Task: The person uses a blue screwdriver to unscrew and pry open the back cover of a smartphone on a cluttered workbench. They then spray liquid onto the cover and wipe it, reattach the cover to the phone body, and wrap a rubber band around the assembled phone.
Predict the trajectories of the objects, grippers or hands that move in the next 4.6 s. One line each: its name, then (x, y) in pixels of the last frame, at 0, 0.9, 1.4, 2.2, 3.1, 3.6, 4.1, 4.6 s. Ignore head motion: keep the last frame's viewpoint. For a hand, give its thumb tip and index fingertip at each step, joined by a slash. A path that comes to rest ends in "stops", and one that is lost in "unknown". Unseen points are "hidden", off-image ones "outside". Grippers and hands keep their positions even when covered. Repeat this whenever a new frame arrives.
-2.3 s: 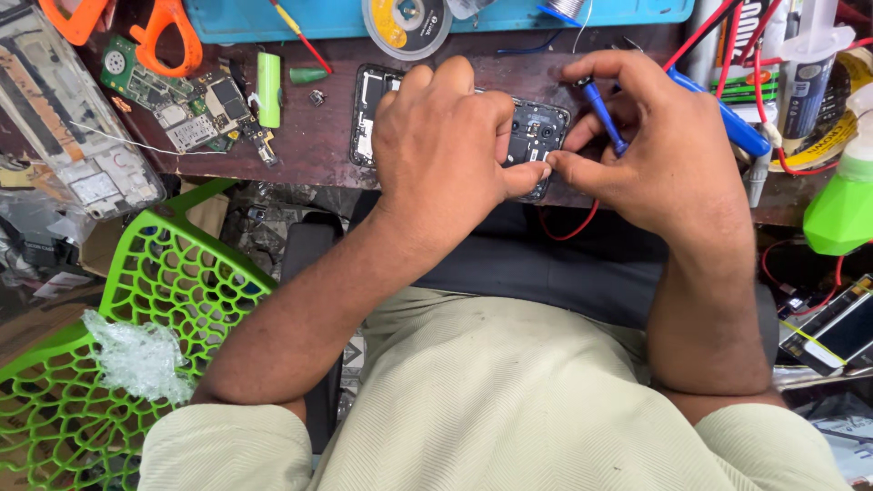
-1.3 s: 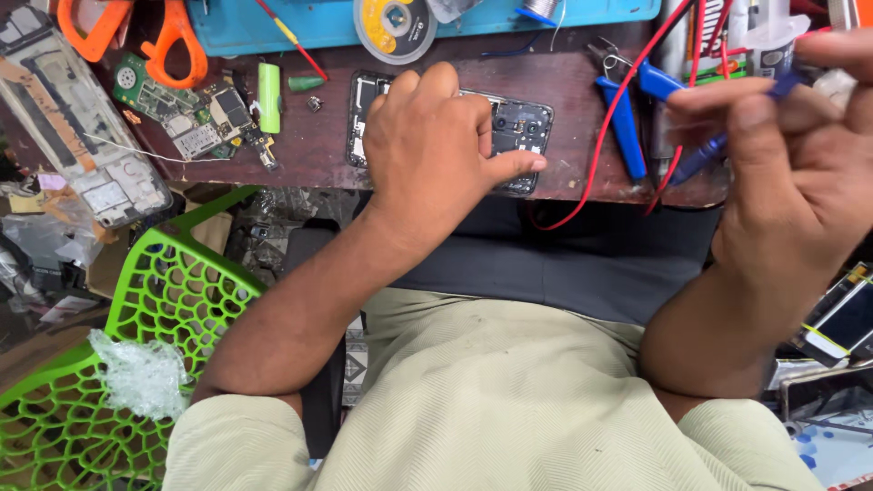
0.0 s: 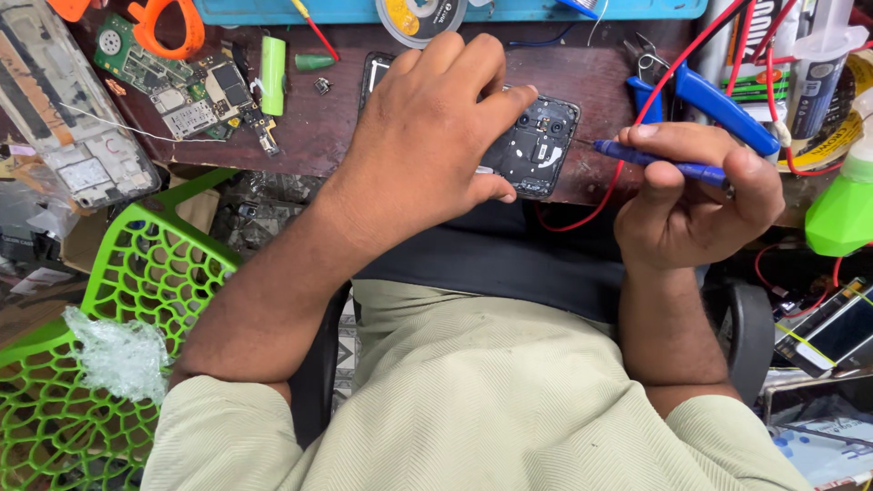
blue screwdriver: (657, 162) (650, 131) (627, 147) (681, 120) (610, 112) (644, 92) (623, 93) (644, 84)
right hand: (652, 181)/(747, 157) (608, 125)/(718, 99) (588, 156)/(667, 127) (634, 114)/(768, 92) (592, 101)/(638, 92) (593, 87)/(725, 58) (587, 86)/(641, 64) (598, 75)/(706, 39)

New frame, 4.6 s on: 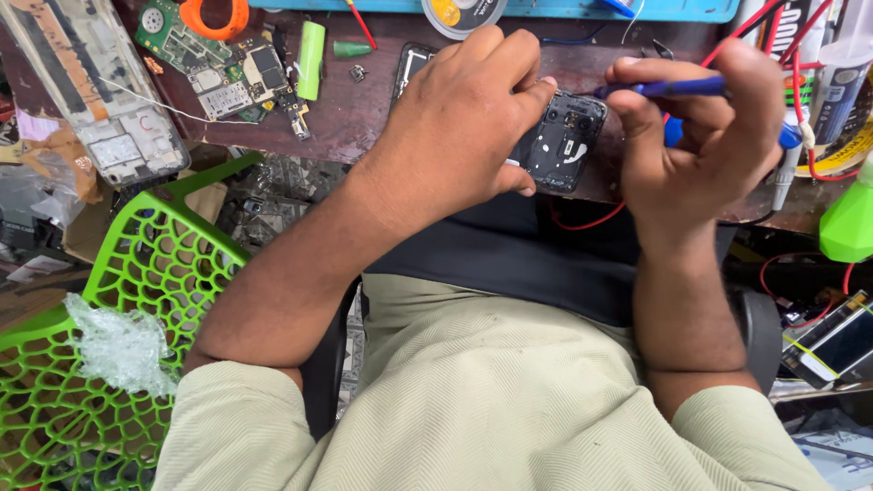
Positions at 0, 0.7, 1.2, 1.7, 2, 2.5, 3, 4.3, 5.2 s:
blue screwdriver: (666, 89) (581, 99) (635, 132) (608, 138) (637, 145) (676, 155) (652, 182) (593, 224) (727, 242)
left hand: (531, 184)/(551, 82) (520, 190)/(531, 105) (527, 185)/(550, 86) (526, 183)/(551, 84) (524, 184)/(553, 87) (519, 184)/(545, 90) (524, 182)/(546, 88) (520, 181)/(548, 86) (282, 112)/(390, 39)
right hand: (618, 79)/(730, 45) (586, 87)/(615, 77) (584, 139)/(702, 91) (566, 133)/(629, 100) (577, 141)/(572, 145) (652, 150)/(782, 136) (621, 177)/(705, 165) (557, 255)/(565, 246) unknown

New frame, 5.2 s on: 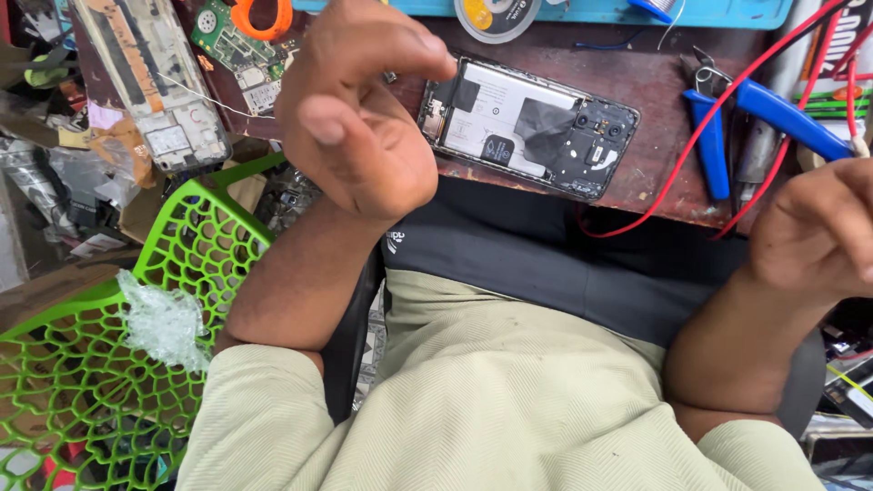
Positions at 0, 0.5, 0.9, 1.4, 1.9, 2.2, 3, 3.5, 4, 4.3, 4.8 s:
blue screwdriver: (769, 261) (842, 274) (823, 203) (656, 92) (713, 109) (730, 129) (720, 144) (702, 164) (674, 179) (706, 182) (686, 179)
left hand: (317, 110)/(423, 42) (514, 214)/(522, 170) (527, 152)/(529, 139) (535, 95)/(499, 103) (564, 99)/(532, 93) (606, 118)/(606, 67) (593, 120)/(590, 107) (580, 126)/(562, 130) (573, 141)/(556, 145) (591, 169)/(559, 160) (538, 194)/(534, 129)

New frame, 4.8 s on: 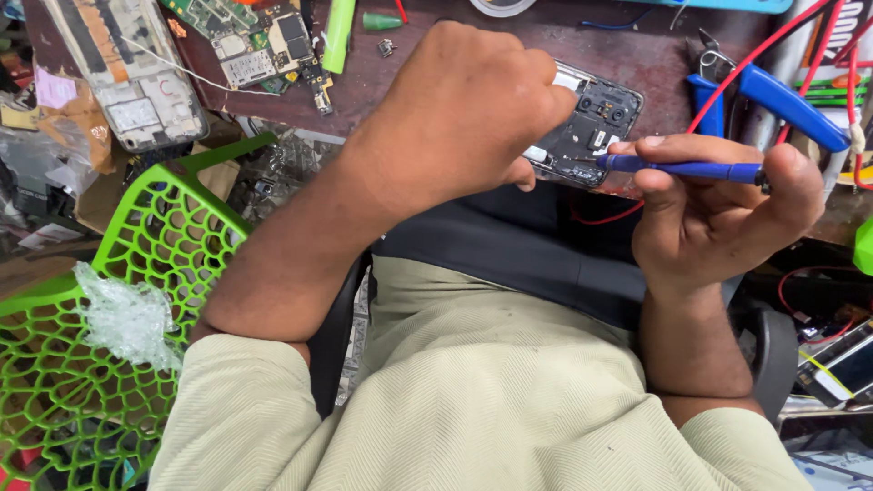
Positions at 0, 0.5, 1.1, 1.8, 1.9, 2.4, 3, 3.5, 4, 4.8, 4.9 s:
blue screwdriver: (679, 168) (649, 172) (663, 163) (692, 141) (709, 132) (728, 135) (732, 138) (747, 146) (773, 179) (767, 197) (765, 202)
left hand: (530, 183)/(528, 115) (521, 170)/(520, 113) (529, 168)/(527, 112) (550, 183)/(546, 127) (560, 178)/(557, 136) (578, 176)/(560, 142) (587, 169)/(564, 146) (587, 160)/(583, 146) (609, 174)/(603, 153) stops
right hand: (648, 161)/(783, 148) (618, 170)/(718, 160) (636, 161)/(746, 139) (661, 145)/(798, 114) (685, 140)/(841, 109) (709, 143)/(856, 115) (708, 159)/(851, 133) (727, 151)/outside (750, 185)/outside (745, 202)/outside (737, 202)/outside

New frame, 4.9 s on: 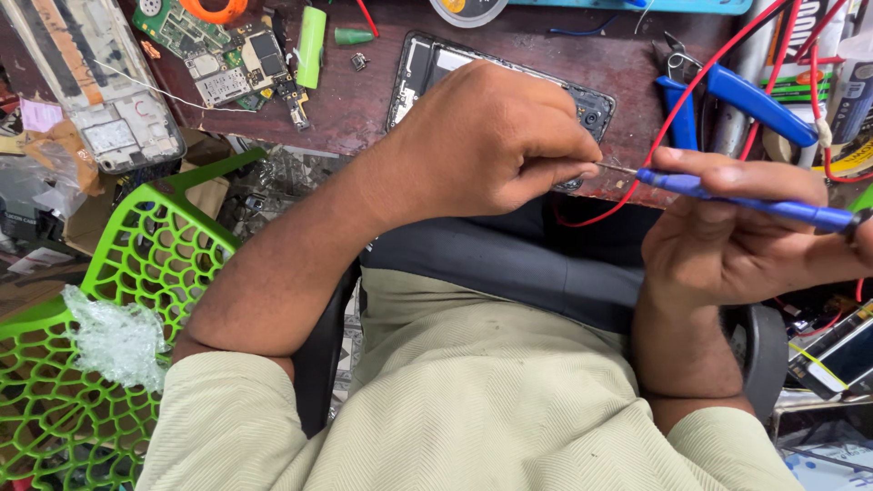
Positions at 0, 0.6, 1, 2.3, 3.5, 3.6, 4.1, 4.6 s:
blue screwdriver: (743, 199) (731, 196) (706, 181) (586, 188) (570, 181) (579, 170) (670, 78) (659, 59)
opened smartphone body: (501, 112) (501, 112) (510, 120) (534, 123) (530, 117) (519, 108) (501, 115) (487, 120)
left hand: (585, 179)/(583, 161) (582, 196)/(589, 162) (546, 121)/(521, 101) (547, 128)/(527, 100) (540, 130)/(523, 97) (535, 135)/(520, 105) (511, 108)/(520, 101) outside
right hand: (717, 200)/outside (701, 194)/(868, 204) (681, 189)/(863, 192) (596, 176)/(674, 175) (574, 180)/(628, 166) (566, 177)/(632, 154) (622, 98)/(670, 44) (580, 104)/(602, 95)

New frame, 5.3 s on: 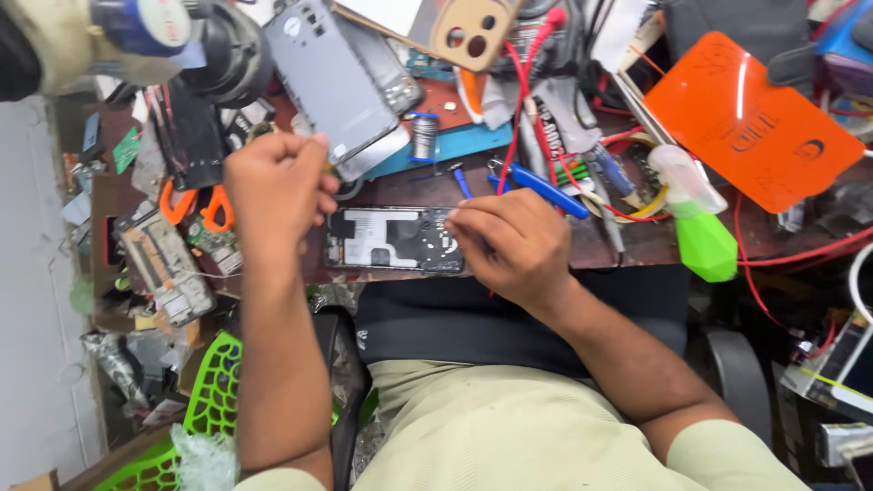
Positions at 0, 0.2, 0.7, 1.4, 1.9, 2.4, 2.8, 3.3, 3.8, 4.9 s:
gray phone back cover: (329, 79) (330, 101) (379, 134) (463, 156) (351, 112) (470, 179) (461, 177) (467, 215) (483, 244) (470, 247)
green spray bottle: (697, 222) (697, 222) (697, 222) (697, 222) (697, 222) (786, 190) (717, 247) (598, 270) (572, 264) (530, 278)
dark glossy glass panel: (372, 154) (372, 154) (314, 124) (345, 129) stops
left hand: (323, 137)/(327, 155) (314, 158)/(313, 177) (371, 190)/(374, 201) (449, 231)/(443, 222) (343, 181)/(351, 182) (458, 245)/(442, 170) (486, 222)/(480, 170) (459, 258)/(465, 230) (465, 291)/(474, 246) (457, 281)/(462, 249)
right hand: (452, 222)/(459, 216) (447, 222)/(455, 214) (467, 204)/(464, 160) (516, 211)/(515, 175) (614, 200)/(630, 190) (805, 192)/outside (767, 187)/(745, 168) (615, 249)/(600, 179) (589, 255)/(598, 171) (532, 283)/(561, 201)

